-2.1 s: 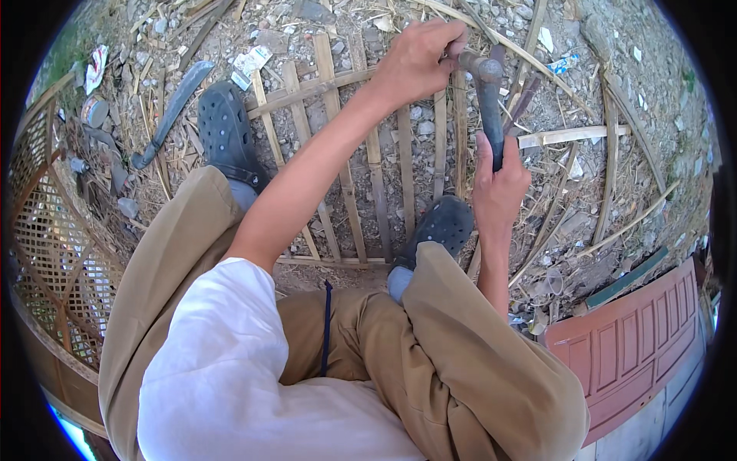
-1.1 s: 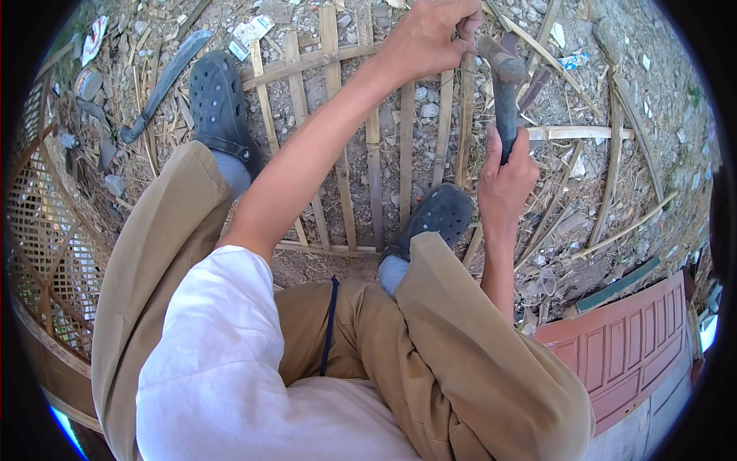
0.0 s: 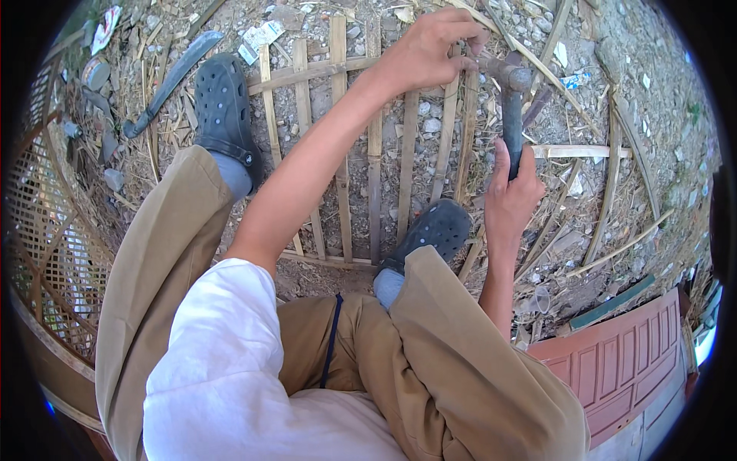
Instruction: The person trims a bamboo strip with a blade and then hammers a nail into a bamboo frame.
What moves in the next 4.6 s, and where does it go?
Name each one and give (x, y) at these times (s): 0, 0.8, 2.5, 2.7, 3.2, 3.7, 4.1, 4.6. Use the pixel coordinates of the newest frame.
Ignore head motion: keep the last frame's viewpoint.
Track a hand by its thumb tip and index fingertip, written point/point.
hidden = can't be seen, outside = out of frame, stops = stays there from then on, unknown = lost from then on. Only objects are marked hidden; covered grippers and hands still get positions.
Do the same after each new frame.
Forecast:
claw hammer with dark handle: (511, 109) (525, 114) (511, 125) (508, 123) (508, 112) (500, 96) (512, 104) (514, 106)
right hand: (501, 143)/(510, 158) (511, 143)/(512, 160) (496, 154)/(491, 169) (494, 151)/(489, 165) (492, 141)/(490, 156) (490, 131)/(496, 146) (495, 134)/(500, 149) (497, 135)/(504, 147)

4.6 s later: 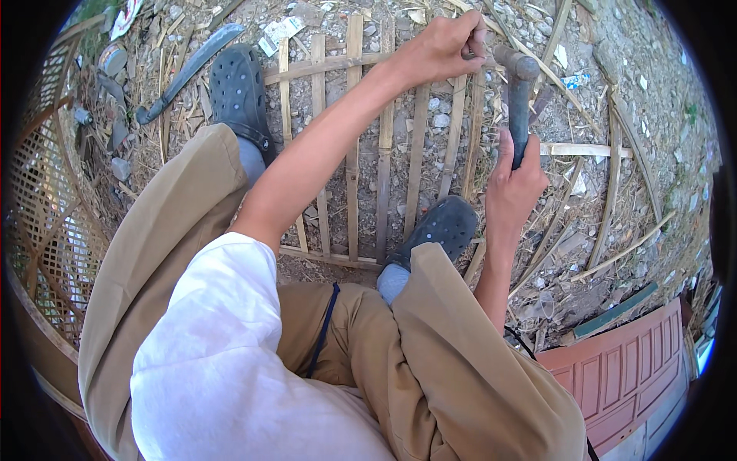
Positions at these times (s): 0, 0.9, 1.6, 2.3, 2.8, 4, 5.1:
claw hammer with dark handle: (518, 101) (504, 96) (503, 93) (516, 109) (490, 118) (492, 112) (508, 123)
right hand: (503, 129)/(510, 142) (499, 130)/(508, 144) (495, 129)/(504, 140) (503, 135)/(503, 146) (480, 148)/(480, 159) (480, 141)/(482, 151) (489, 150)/(490, 158)

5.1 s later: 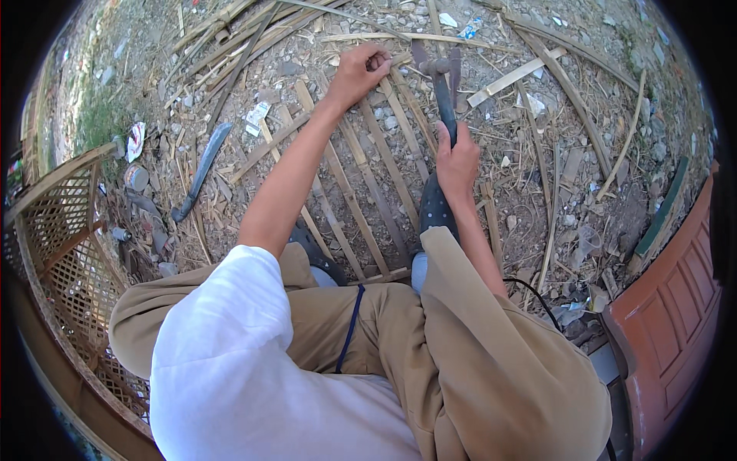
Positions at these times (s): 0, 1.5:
claw hammer with dark handle: (443, 97) (425, 79)
right hand: (441, 125)/(450, 133) (423, 106)/(436, 112)

